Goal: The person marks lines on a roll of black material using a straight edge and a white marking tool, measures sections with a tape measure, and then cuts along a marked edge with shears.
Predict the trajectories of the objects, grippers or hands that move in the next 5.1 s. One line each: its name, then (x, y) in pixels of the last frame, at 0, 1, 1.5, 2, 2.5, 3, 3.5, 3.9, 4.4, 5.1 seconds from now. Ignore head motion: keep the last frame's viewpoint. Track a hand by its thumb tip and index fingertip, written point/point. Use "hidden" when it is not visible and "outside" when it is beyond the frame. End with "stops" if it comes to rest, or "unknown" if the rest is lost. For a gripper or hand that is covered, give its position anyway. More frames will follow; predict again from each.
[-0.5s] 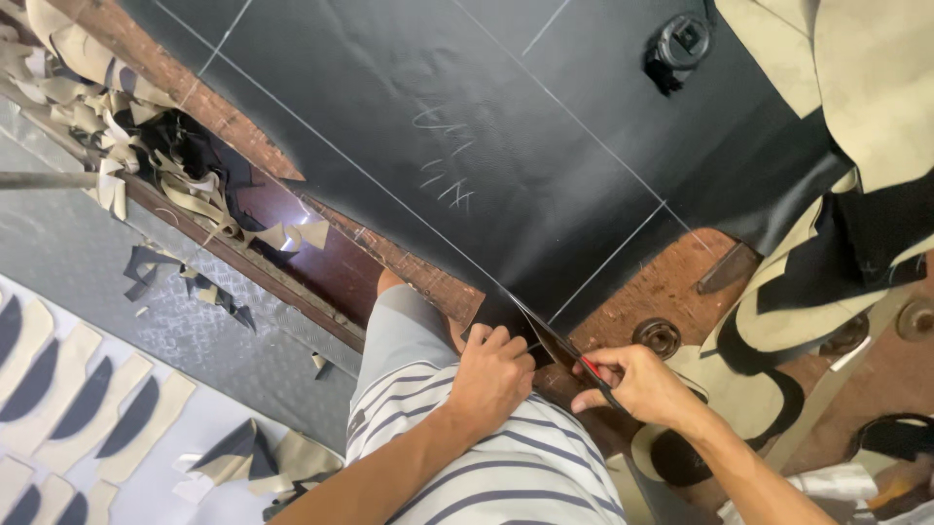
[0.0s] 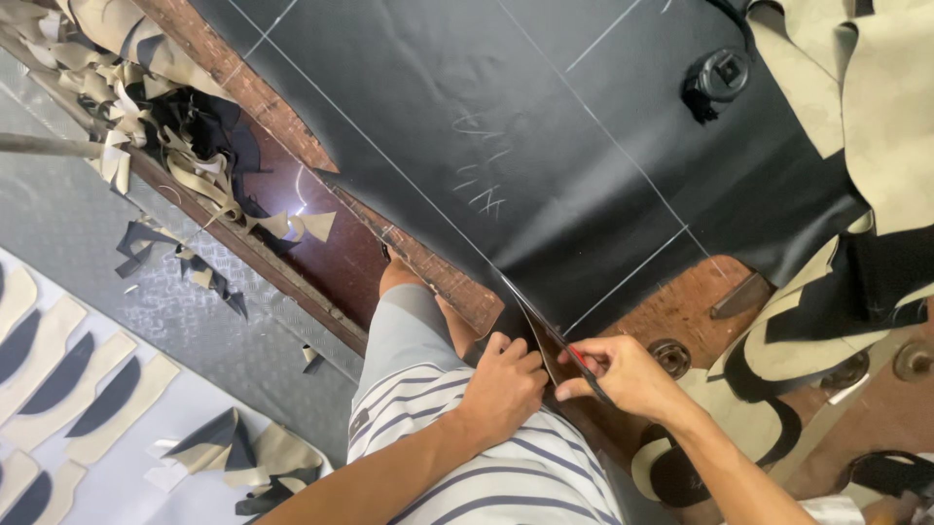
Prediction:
red-and-black-handled shears: (559, 343) (485, 262) (459, 235) (462, 202) (451, 206) (406, 163) (358, 119) (318, 88) (275, 39) (243, 3)
narrow black material strip: (512, 324) (473, 276) (481, 290) (442, 224) (401, 197) (357, 153) (335, 119) (327, 107) (310, 83) (321, 106)
left hand: (539, 390)/(535, 389) (537, 415)/(537, 408) (538, 414)/(535, 411) (478, 318)/(478, 315) (393, 183)/(298, 104) (390, 179)/(296, 99) (381, 185)/(312, 94) (385, 206)/(329, 116) (382, 215)/(338, 123) (344, 188)/(336, 134)
right hand: (555, 394)/(560, 364) (482, 316)/(493, 296) (444, 277)/(458, 262) (463, 255)/(473, 242) (446, 250)/(459, 235) (392, 203)/(408, 191) (343, 157)/(365, 149) (305, 123)/(331, 119) (259, 75)/(289, 76) (225, 40)/(256, 40)

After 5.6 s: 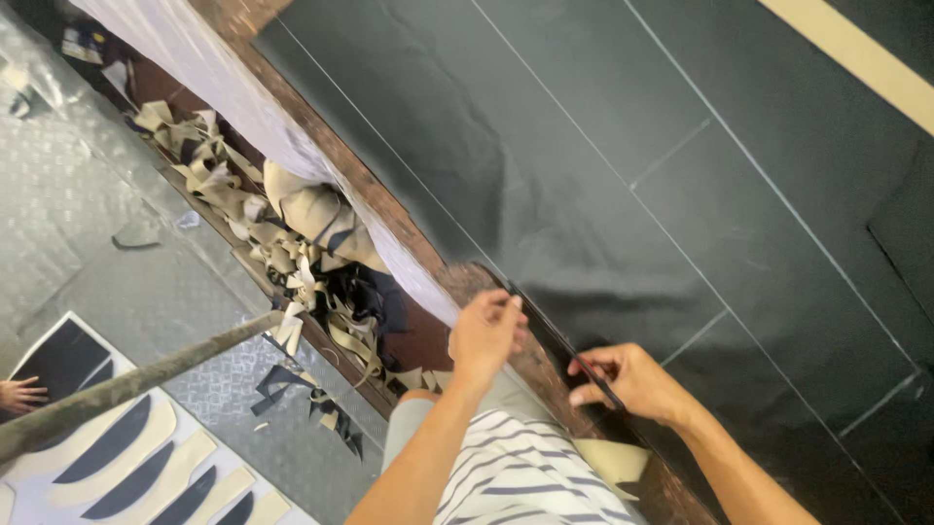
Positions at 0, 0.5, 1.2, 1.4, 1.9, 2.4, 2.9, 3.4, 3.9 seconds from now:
red-and-black-handled shears: (569, 350) (545, 332) (504, 298) (489, 272) (467, 240) (431, 191) (401, 152) (392, 129) (463, 85)
narrow black material strip: (533, 321) (524, 326) (486, 299) (470, 277) (458, 256) (486, 270) (489, 253) (515, 245) (474, 143)
left hand: (509, 301)/(505, 295) (518, 316)/(518, 321) (530, 352)/(530, 363) (538, 358)/(539, 358) (544, 361)/(541, 365) (554, 360)/(551, 361) (564, 360)/(560, 359) (595, 363)/(591, 360) (530, 265)/(526, 266)
right hand: (571, 400)/(575, 379) (542, 379)/(550, 363) (502, 340)/(512, 331) (487, 318)/(499, 310) (457, 278)/(472, 268) (424, 234)/(440, 225) (399, 194)/(412, 189) (393, 172)/(408, 170) (458, 111)/(481, 123)

